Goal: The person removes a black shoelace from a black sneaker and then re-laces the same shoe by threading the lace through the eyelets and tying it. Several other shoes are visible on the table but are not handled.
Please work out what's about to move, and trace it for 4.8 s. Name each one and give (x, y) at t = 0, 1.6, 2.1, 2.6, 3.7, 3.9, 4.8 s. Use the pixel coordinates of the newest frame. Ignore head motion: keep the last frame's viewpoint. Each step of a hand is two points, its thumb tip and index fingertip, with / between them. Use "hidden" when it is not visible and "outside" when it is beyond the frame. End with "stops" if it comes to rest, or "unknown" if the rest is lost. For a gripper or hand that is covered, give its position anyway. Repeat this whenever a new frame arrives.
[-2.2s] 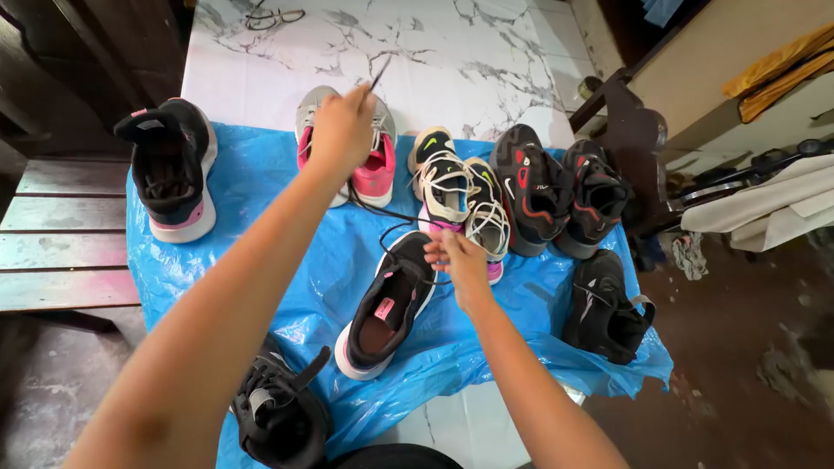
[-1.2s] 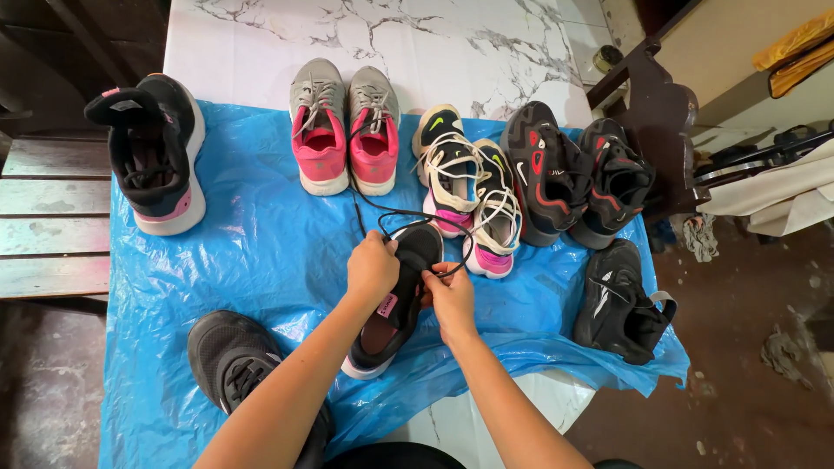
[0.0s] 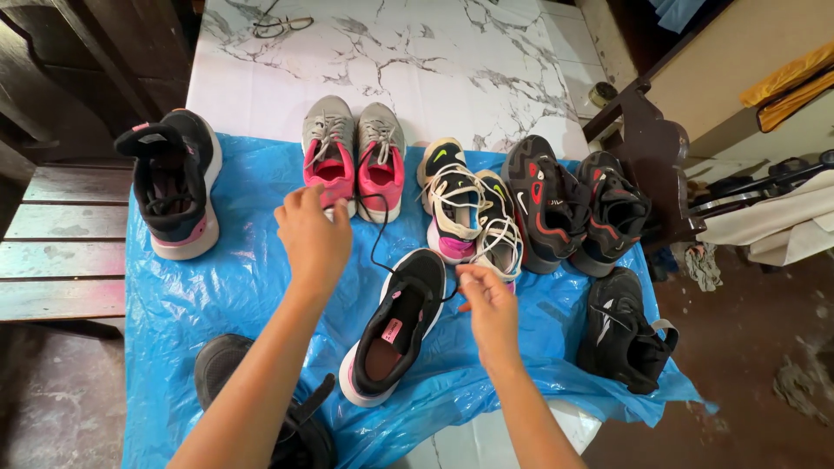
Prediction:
black sneaker with pink accents: (395, 326) (370, 214) (402, 202) (377, 171) (377, 201) (380, 208) (378, 210)
black shoelace: (383, 261) (443, 157) (384, 124) (359, 139) (368, 144) stops
left hand: (341, 199)/(321, 186) (340, 206)/(337, 188) (373, 202)/(372, 172) (348, 191)/(341, 148) (343, 160)/(342, 149) (347, 158)/(347, 152) (351, 157)/(353, 144)
right hand: (466, 279)/(459, 272) outside (467, 62)/(455, 59) (455, 115)/(436, 128) (397, 174)/(406, 171) (397, 181)/(400, 185) (396, 181)/(397, 184)

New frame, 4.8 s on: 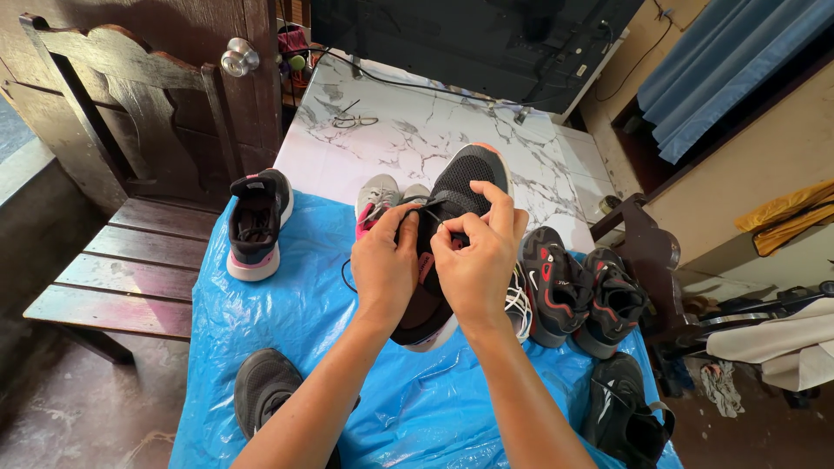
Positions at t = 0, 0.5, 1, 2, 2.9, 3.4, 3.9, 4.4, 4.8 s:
black sneaker with pink accents: (433, 248) (432, 249) (433, 241) (431, 249) (434, 242) (438, 222) (447, 166) (464, 167) (466, 169)
black shoelace: (427, 208) (429, 210) (432, 206) (434, 210) (435, 211) (428, 223) (447, 159) (446, 151) (454, 150)
left hand: (413, 212)/(414, 205) (416, 216)/(417, 205) (420, 216)/(421, 206) (416, 216)/(420, 208) (422, 211)/(421, 212) (416, 222)/(415, 224) (373, 150)/(382, 149) (387, 150)/(397, 150) (377, 148)/(386, 149)
right hand: (443, 233)/(445, 234) (437, 230)/(441, 228) (439, 224)/(443, 223) (437, 222)/(440, 218) (438, 229)/(437, 218) (432, 240)/(437, 230) (454, 221)/(494, 206) (470, 203)/(500, 180) (455, 224)/(509, 190)

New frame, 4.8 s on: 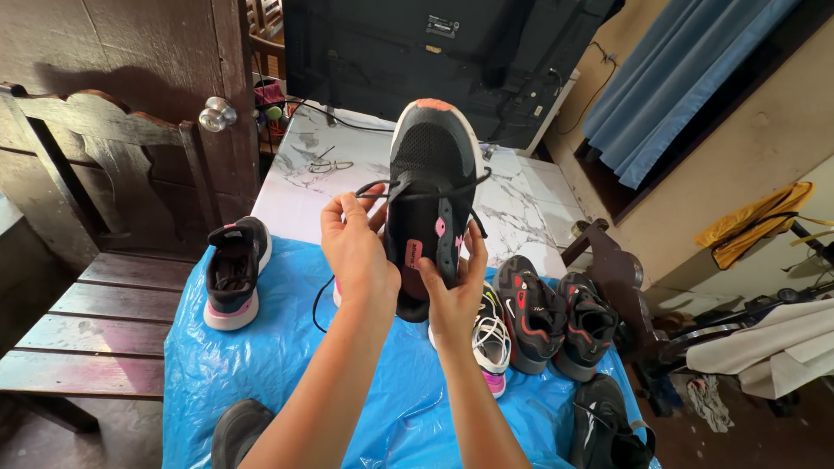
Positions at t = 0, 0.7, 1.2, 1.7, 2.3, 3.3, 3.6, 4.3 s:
black sneaker with pink accents: (430, 208) (447, 200) (450, 199) (432, 227) (352, 316) (313, 382) (306, 386) (315, 382)
black shoelace: (417, 191) (433, 167) (445, 161) (419, 209) (313, 305) (306, 356) stops
left hand: (346, 196)/(354, 196) (381, 193)/(364, 168) (403, 183)/(410, 188) (392, 231)/(385, 221) (288, 359)/(279, 353) (304, 386)/(303, 398) (297, 401)/(291, 415) (298, 397)/(295, 398)
right hand: (424, 260)/(472, 224) (469, 238)/(482, 212) (484, 234)/(478, 214) (454, 263)/(477, 231) (380, 329)/(385, 305) (333, 383)/(347, 353) (313, 395)/(320, 372) (317, 393)/(324, 386)

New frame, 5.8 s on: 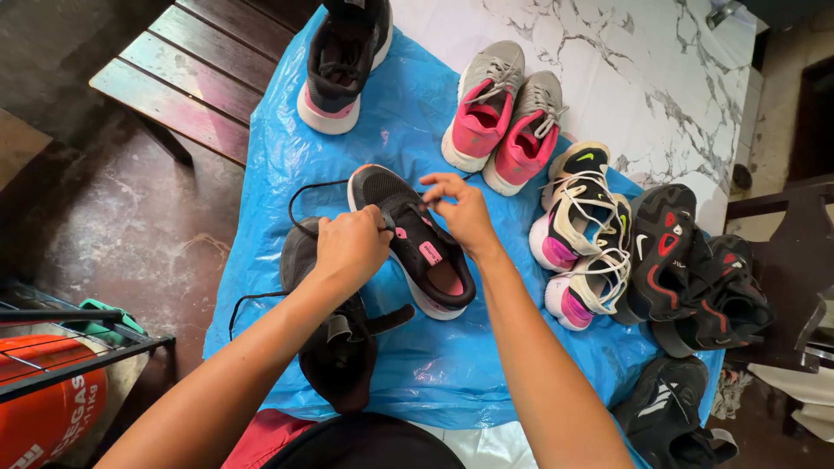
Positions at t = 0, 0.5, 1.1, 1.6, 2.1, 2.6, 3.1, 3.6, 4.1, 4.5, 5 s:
black shoelace: (397, 216) (399, 215) (399, 215) (396, 222) (387, 221) (383, 216) (378, 203) (381, 203) (386, 221) (423, 216) (427, 218)
left hand: (387, 235)/(378, 232) (389, 234)/(381, 234) (399, 230)/(382, 230) (376, 250)/(369, 250) (355, 230)/(353, 225) (361, 210)/(352, 206) (302, 81)/(290, 119) outside outside (413, 206)/(422, 205) (413, 217)/(409, 215)
right hand: (432, 205)/(425, 203) (403, 238)/(439, 190) (406, 235)/(435, 200) (407, 234)/(436, 205) (432, 228)/(434, 217) (441, 232)/(441, 224) (443, 233)/(443, 225) (439, 234)/(441, 222) (436, 233)/(437, 221) (442, 225)/(441, 220) (438, 224)/(439, 223)

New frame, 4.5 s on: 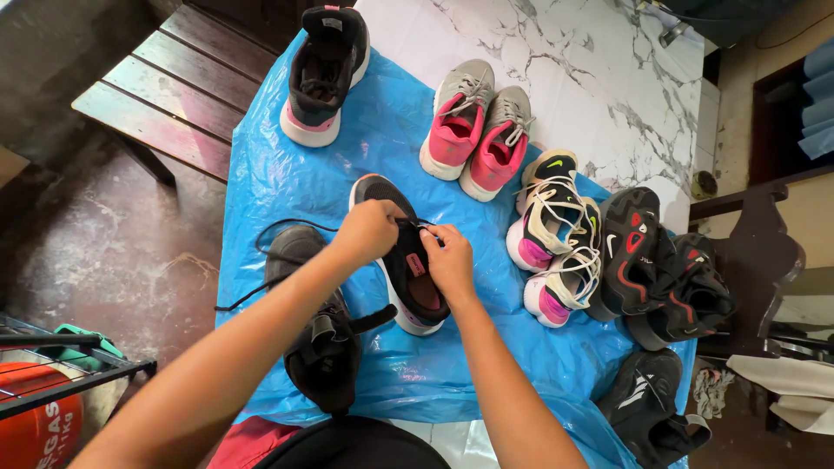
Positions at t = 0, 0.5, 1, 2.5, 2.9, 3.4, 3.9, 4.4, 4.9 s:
left hand: (397, 214)/(406, 213) (397, 225)/(393, 223) (406, 226)/(407, 214) (410, 229)/(406, 229) (395, 204)/(396, 194) (388, 211)/(392, 197) (432, 210)/(429, 200) (389, 185)/(402, 165) (381, 190)/(367, 179)
right hand: (425, 231)/(425, 227) (422, 230)/(423, 229) (421, 227)/(416, 229) (430, 220)/(420, 225) (428, 219)/(426, 221) (467, 212)/(465, 218) (508, 184)/(503, 184) (464, 207)/(481, 185) (428, 224)/(426, 216)

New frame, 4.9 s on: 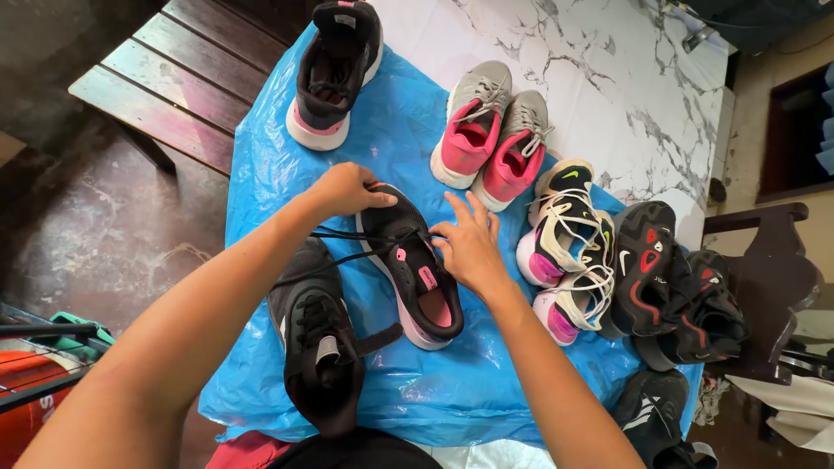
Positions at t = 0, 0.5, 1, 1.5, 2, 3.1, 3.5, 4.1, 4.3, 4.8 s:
black sneaker with pink accents: (412, 267) (420, 265) (422, 268) (424, 270) (434, 267) (434, 275) (437, 268) (431, 272) (434, 269) (423, 263)
black shoelace: (401, 238) (417, 243) (405, 250) (424, 247) (429, 235) (434, 248) (438, 239) (434, 242) (435, 240) (426, 232)
left hand: (389, 203)/(375, 190) (398, 193)/(401, 183) (409, 191)/(412, 177) (414, 187)/(418, 173) (419, 177)/(422, 167) (433, 187)/(436, 172) (427, 176)/(428, 164) (428, 180)/(430, 166) (431, 179)/(431, 165) (403, 180)/(393, 161)
right hand: (437, 244)/(435, 235) (476, 259)/(483, 256) (442, 254)/(451, 245) (484, 250)/(493, 247) (497, 254)/(499, 270) (479, 250)/(481, 247) (493, 250)/(494, 265) (475, 245)/(480, 244) (468, 247)/(467, 253) (461, 237)/(453, 252)

